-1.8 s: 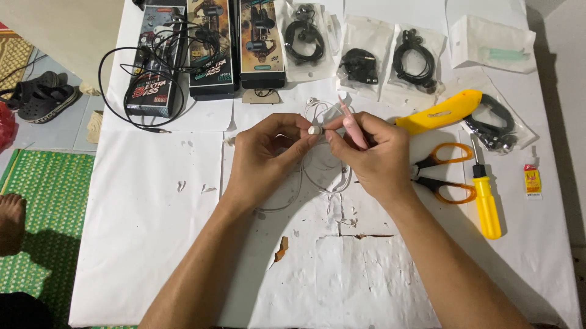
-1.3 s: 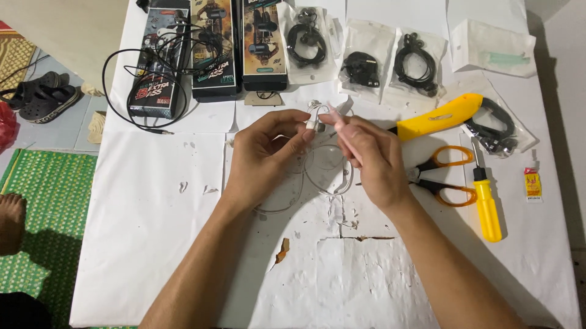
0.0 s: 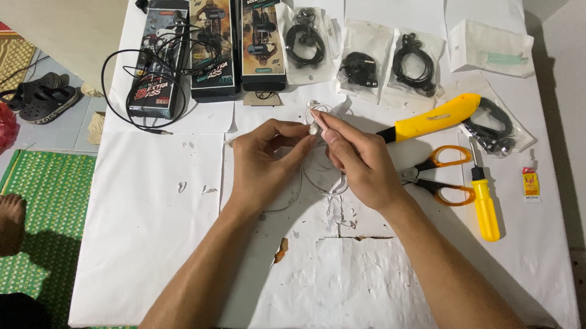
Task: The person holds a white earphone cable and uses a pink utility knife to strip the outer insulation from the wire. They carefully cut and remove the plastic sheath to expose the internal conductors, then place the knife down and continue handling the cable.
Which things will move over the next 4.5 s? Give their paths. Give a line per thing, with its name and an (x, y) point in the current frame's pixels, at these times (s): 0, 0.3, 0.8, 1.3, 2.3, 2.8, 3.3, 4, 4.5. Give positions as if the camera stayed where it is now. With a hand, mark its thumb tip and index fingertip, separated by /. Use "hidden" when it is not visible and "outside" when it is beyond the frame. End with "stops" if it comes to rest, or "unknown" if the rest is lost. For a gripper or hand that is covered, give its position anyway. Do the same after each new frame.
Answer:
pink utility knife: (329, 134) (328, 134) (325, 136) (317, 137) (323, 127) (319, 129) (318, 128) (317, 131) (325, 124)
left hand: (313, 139)/(305, 129) (312, 139)/(303, 131) (304, 129)/(298, 118) (288, 122)/(297, 111) (311, 129)/(314, 117) (306, 129)/(300, 117) (303, 125)/(300, 117) (302, 123)/(305, 124) (311, 137)/(302, 127)
right hand: (331, 134)/(312, 115) (331, 135)/(312, 115) (331, 138)/(311, 119) (319, 147)/(314, 106) (332, 127)/(314, 116) (326, 132)/(312, 116) (324, 134)/(312, 112) (323, 138)/(311, 116) (333, 128)/(319, 107)

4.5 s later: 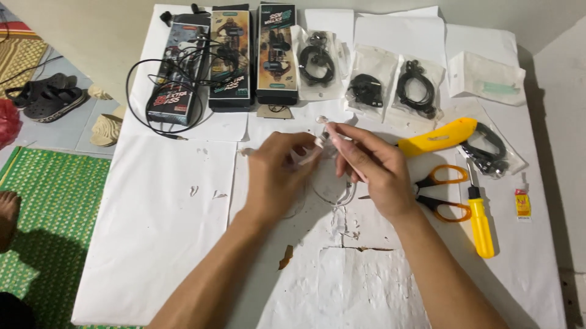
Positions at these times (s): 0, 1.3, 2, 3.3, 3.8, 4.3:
white wired earphones: (313, 169) (298, 185) (292, 187) (260, 174) (258, 179) (249, 176)
pink utility knife: (336, 139) (333, 143) (328, 145) (277, 163) (275, 168) (278, 169)
left hand: (321, 150)/(314, 141) (235, 155)/(236, 142) (237, 158)/(239, 146) (244, 160)/(247, 143) (247, 159)/(246, 154) (237, 156)/(228, 132)
right hand: (344, 143)/(330, 123) (337, 147)/(325, 128) (330, 149)/(322, 130) (266, 164)/(266, 159) (265, 165)/(260, 161) (265, 166)/(262, 160)

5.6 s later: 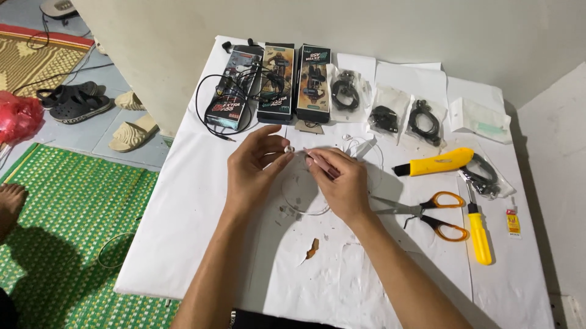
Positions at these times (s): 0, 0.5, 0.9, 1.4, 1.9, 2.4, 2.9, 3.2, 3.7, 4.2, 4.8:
white wired earphones: (297, 174) (301, 173) (300, 175) (301, 175) (303, 176) (305, 176) stops
pink utility knife: (320, 166) (328, 163) (326, 167) (328, 166) (329, 166) stops
left hand: (290, 156)/(278, 127) (298, 164)/(291, 135) (300, 167)/(294, 137) (300, 165)/(295, 136) (303, 164)/(297, 138) (303, 164)/(297, 142) (301, 163)/(298, 146) stops
right hand: (307, 160)/(304, 154) (312, 156)/(314, 150) (306, 161)/(308, 152) (308, 161)/(310, 154) (308, 161)/(310, 154) (310, 162)/(311, 158) (313, 161)/(313, 158) (314, 162)/(313, 159) (312, 162)/(311, 163) (314, 162)/(313, 163) (314, 161)/(314, 160)

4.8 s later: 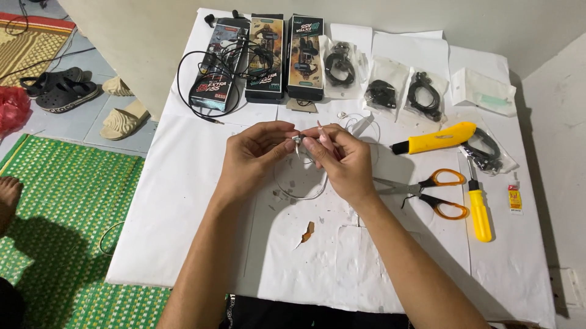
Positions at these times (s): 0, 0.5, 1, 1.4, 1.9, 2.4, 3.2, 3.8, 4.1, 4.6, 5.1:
pink utility knife: (327, 143) (325, 145) (320, 150) (320, 150) (317, 151) (321, 151) (323, 149) stops

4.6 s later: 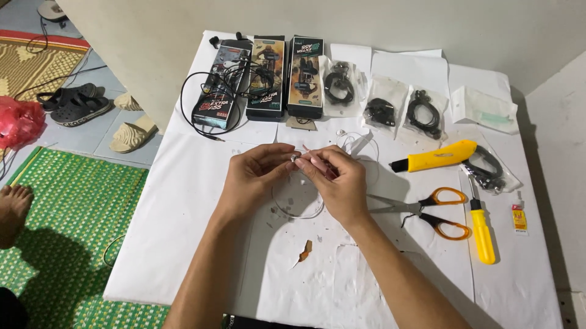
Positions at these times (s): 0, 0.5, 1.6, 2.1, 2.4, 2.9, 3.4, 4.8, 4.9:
pink utility knife: (320, 164) (320, 163) (315, 162) (314, 164) (313, 165) (312, 164) (306, 164) (299, 169) (296, 168)
left hand: (294, 167)/(293, 148) (295, 166)/(294, 147) (296, 164)/(297, 151) (297, 167)/(296, 156) (295, 165)/(293, 157) (289, 157)/(284, 148) (290, 158)/(283, 147) (284, 161)/(282, 151) (281, 160)/(281, 149)
right hand: (300, 159)/(304, 158) (302, 163)/(303, 154) (299, 163)/(303, 156) (297, 164)/(300, 159) (295, 166)/(300, 160) (302, 157)/(296, 155) (301, 162)/(293, 148) (301, 167)/(289, 157) (300, 168)/(289, 158)

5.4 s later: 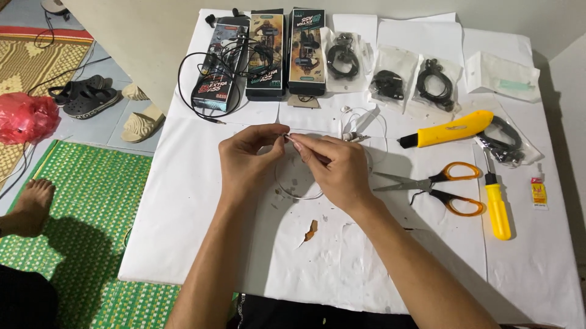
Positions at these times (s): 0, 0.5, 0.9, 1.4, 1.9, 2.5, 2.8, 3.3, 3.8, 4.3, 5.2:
pink utility knife: (300, 146) (304, 146) (304, 146) (312, 148) stops
left hand: (285, 141)/(283, 128) (291, 145)/(291, 131) (287, 139)/(281, 129) (291, 139)/(286, 128) (295, 141)/(290, 129) (296, 140)/(294, 130) stops
right hand: (300, 145)/(291, 137) (303, 144)/(293, 136) (300, 142)/(292, 133) (296, 143)/(297, 132) (298, 139)/(296, 136) (298, 140)/(298, 139) (295, 142)/(299, 139) (298, 142)/(296, 141) (302, 142)/(305, 143) (300, 139)/(302, 137) (301, 139)/(298, 140)

